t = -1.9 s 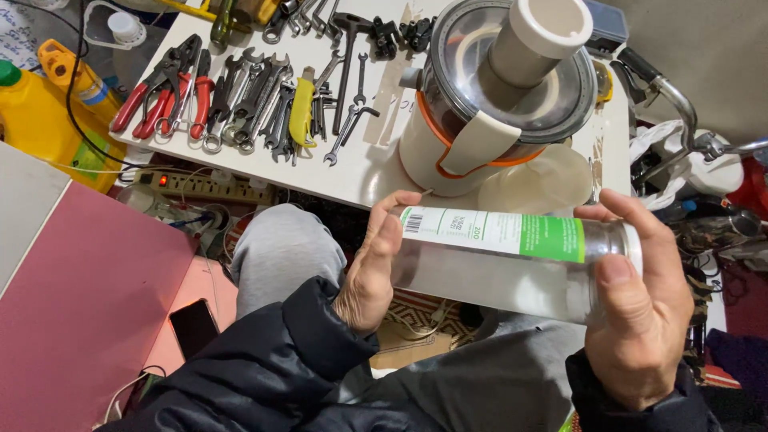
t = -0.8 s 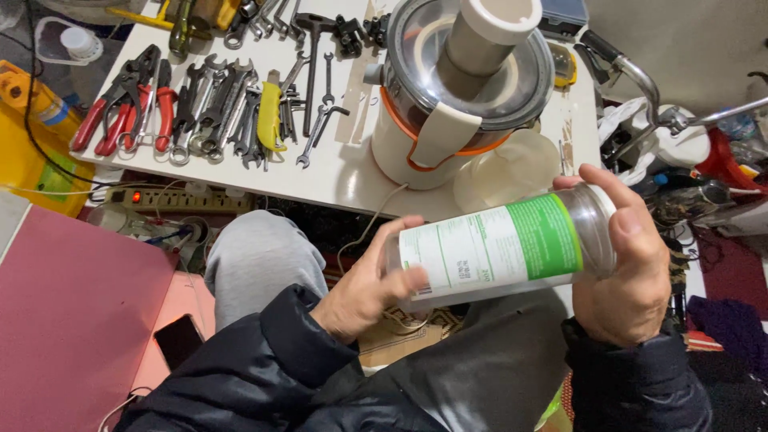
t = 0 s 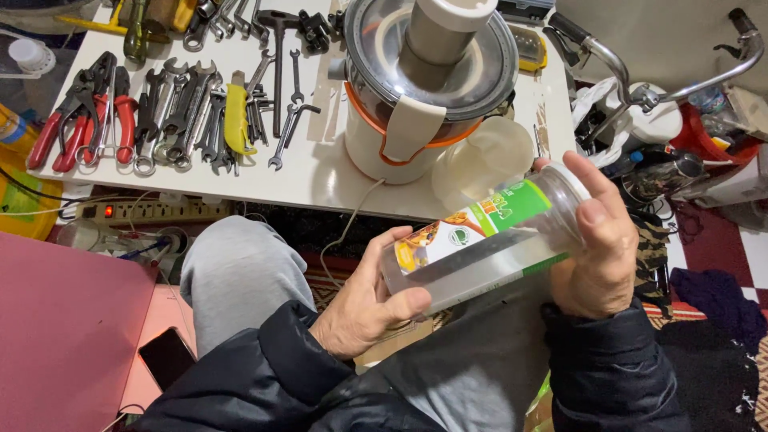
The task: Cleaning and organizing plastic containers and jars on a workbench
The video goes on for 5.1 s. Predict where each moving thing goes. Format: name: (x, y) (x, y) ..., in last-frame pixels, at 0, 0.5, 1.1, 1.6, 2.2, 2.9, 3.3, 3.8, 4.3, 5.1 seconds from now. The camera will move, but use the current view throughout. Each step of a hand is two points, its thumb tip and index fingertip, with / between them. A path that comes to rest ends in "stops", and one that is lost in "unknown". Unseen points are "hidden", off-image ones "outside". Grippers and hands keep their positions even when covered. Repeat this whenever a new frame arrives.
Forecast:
clear granola jar with green label and lid: (484, 240) (482, 231) (483, 238) (481, 236) (486, 248) (508, 219) (514, 209) (516, 218) (519, 221) (528, 232)
gray cleaning cloth: hidden hidden hidden hidden hidden hidden (575, 174) (587, 185) (529, 168) (587, 185)
left hand: (421, 301)/(410, 231) (437, 316)/(404, 228) (435, 314)/(418, 240) (444, 317)/(409, 232) (481, 312)/(467, 229) (551, 238)/(507, 211) (531, 239)/(499, 184) (532, 259)/(515, 199) (499, 267)/(490, 184) (512, 284)/(516, 196)
right hand: (588, 213)/(569, 157) (592, 197)/(552, 176) (593, 212)/(552, 157) (584, 196)/(543, 161) (583, 213)/(552, 189) (541, 208)/(555, 177) (602, 178)/(603, 169) (592, 190)/(583, 157) (550, 164)/(519, 160) (601, 201)/(568, 167)

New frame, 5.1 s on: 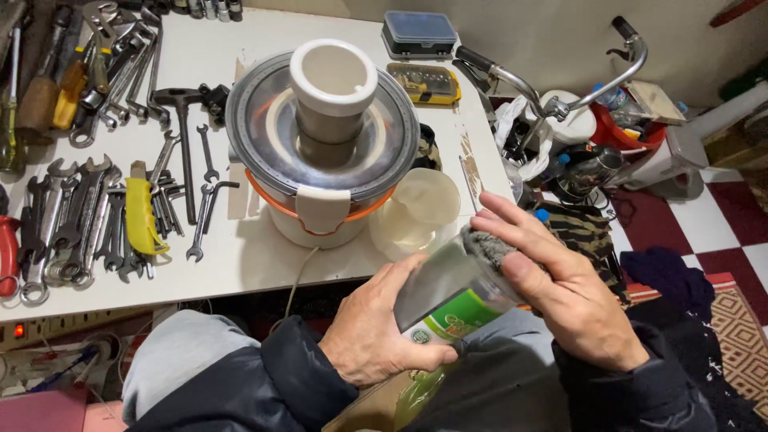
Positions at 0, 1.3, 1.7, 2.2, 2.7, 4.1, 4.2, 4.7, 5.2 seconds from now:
gray cleaning cloth: (490, 248) (506, 229) (526, 254) (530, 281) (527, 285) (526, 286) (526, 286) (530, 287) (501, 246)
left hand: (442, 359)/(433, 257) (443, 359)/(431, 261) (438, 357)/(420, 262) (443, 348)/(412, 253) (440, 345)/(409, 257) (439, 348)/(410, 260) (438, 347)/(410, 259) (441, 349)/(413, 260) (444, 362)/(430, 262)
right hand: (505, 265)/(470, 229) (491, 232)/(483, 220) (529, 244)/(510, 228) (505, 284)/(494, 266) (503, 283)/(496, 272) (504, 284)/(496, 279) (503, 284)/(496, 279) (522, 286)/(503, 258) (514, 247)/(488, 232)

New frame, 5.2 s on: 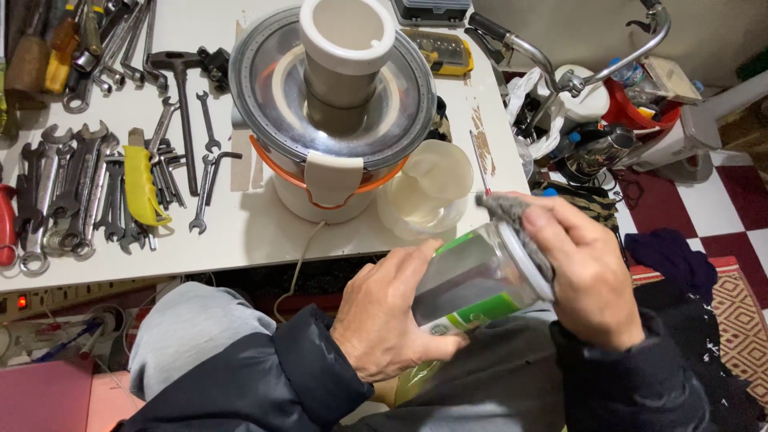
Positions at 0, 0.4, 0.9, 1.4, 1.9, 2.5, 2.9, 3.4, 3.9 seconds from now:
clear granola jar with green label and lid: (474, 278) (477, 296) (470, 284) (475, 290) (464, 276) (468, 233) (470, 233) (475, 246) (470, 249)
gray cleaning cloth: (516, 222) (509, 249) (557, 235) (545, 242) (549, 226) (454, 275) (438, 277) (515, 280) (490, 227)
left hand: (454, 339)/(442, 238) (456, 357)/(458, 264) (453, 355)/(450, 250) (452, 364)/(451, 250) (439, 309)/(456, 263) (429, 269)/(447, 240) (412, 252)/(452, 235) (418, 255)/(451, 237) (424, 256)/(459, 250)
right hand: (531, 223)/(502, 208) (537, 256)/(487, 221) (582, 205)/(529, 194) (563, 230)/(533, 195) (520, 246)/(515, 202) (457, 296)/(452, 238) (446, 310)/(449, 249) (496, 304)/(512, 269) (490, 252)/(502, 213)

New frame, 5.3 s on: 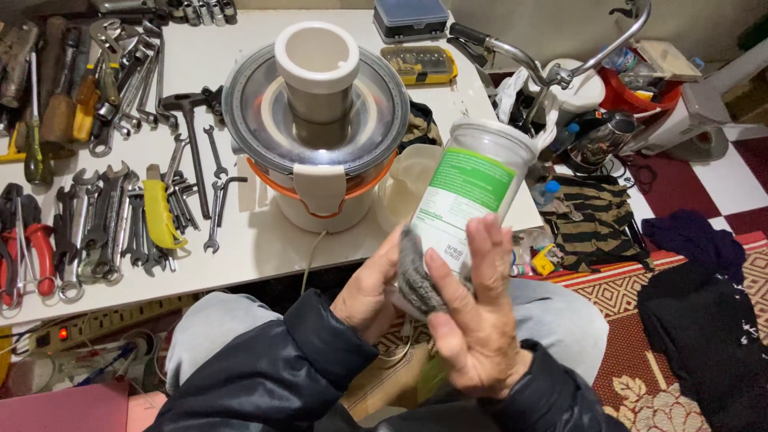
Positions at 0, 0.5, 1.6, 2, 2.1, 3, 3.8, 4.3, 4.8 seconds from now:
clear granola jar with green label and lid: (460, 216) (465, 236) (466, 218) (447, 210) (438, 223) (406, 243) (418, 236) (369, 244) (296, 251)
gray cleaning cloth: (418, 274) (537, 167) (515, 267) (493, 324) (491, 333) (471, 303) (459, 356) (537, 199) (506, 178)
left hand: (404, 245)/(433, 222) (418, 248)/(455, 245) (449, 270)/(448, 204) (474, 309)/(466, 223) (472, 312)/(457, 217) (455, 326)/(426, 249) (459, 328)/(409, 235) (406, 322)/(362, 254) (329, 308)/(284, 241)
right hand: (437, 305)/(435, 246) (532, 187)/(537, 134) (499, 283)/(513, 220) (518, 259)/(471, 240) (513, 256)/(471, 249) (478, 262)/(436, 249) (453, 312)/(439, 291) (526, 175)/(519, 168) (487, 159)/(494, 134)

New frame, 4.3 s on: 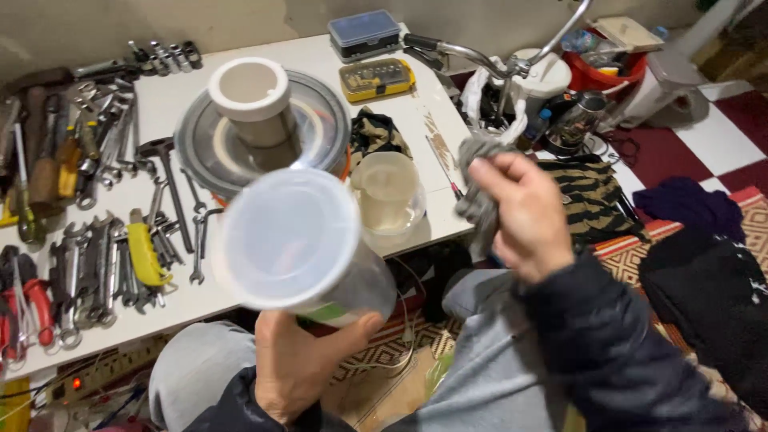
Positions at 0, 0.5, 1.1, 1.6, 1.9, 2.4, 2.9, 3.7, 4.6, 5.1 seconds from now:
clear granola jar with green label and lid: (312, 258) (264, 279) (198, 274) (194, 254) (196, 247) stops
gray cleaning cloth: (480, 192) (459, 176) (428, 164) (428, 164) (428, 164) (428, 164) (428, 164) (428, 164) (464, 173) (481, 164)
translucent plastic pitcher: (388, 192) (388, 192) (374, 192) (382, 199) (387, 198) (395, 198) (392, 230) (397, 266) (393, 275) (407, 308)
left hand: (376, 328)/(330, 269) (308, 325)/(259, 268) (257, 300)/(200, 284) (254, 279)/(182, 264) (242, 308)/(164, 301) (319, 279)/(330, 269) (339, 253)/(356, 226) (354, 246)/(386, 245) (349, 247)/(379, 244) (360, 266)/(388, 259)
right hand: (476, 170)/(471, 164) (444, 161)/(450, 136) (403, 211)/(402, 200) (416, 210)/(413, 207) (428, 216)/(421, 206) (443, 221)/(446, 203) (447, 256)/(440, 237) (444, 279)/(430, 262) (479, 204)/(479, 185) (512, 153)/(515, 148)

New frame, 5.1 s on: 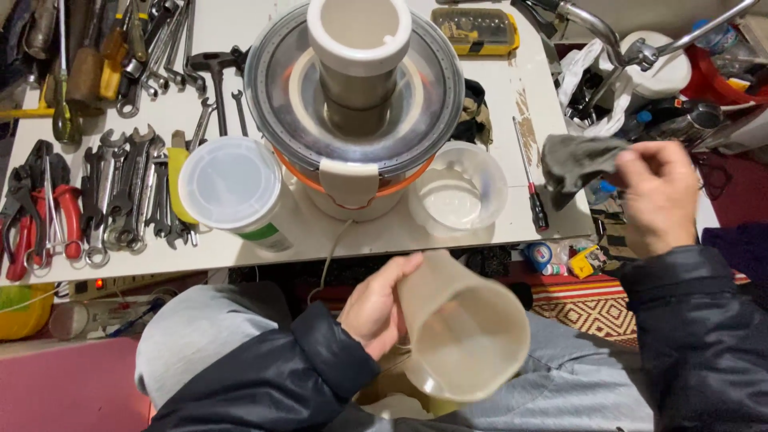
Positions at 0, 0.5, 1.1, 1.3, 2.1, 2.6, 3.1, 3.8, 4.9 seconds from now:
gray cleaning cloth: (576, 162) (603, 151) (526, 171) stops
translucent plastic pitcher: (460, 326) (477, 340) (494, 248) (509, 172) (458, 176) (459, 180) (645, 159) (590, 177) (590, 177)
round clear plastic tub: (457, 191) (457, 191) (457, 191) (457, 191) (457, 191) (454, 215) (501, 220) (579, 261) outside
left hand: (413, 261)/(444, 257) (427, 267)/(448, 286) (410, 232)/(450, 252) (427, 232)/(439, 240) (440, 222)/(403, 208) (436, 217)/(402, 206) (428, 224)/(422, 210) (431, 243)/(434, 220) (557, 403)/(541, 379)
right hand: (626, 160)/(631, 155) (660, 142)/(669, 133) (543, 225)/(511, 208) (555, 179)/(537, 151) (507, 165)/(504, 145) (475, 211)/(474, 199) (643, 215)/(651, 202) (611, 231)/(673, 188) (485, 382)/(528, 375)

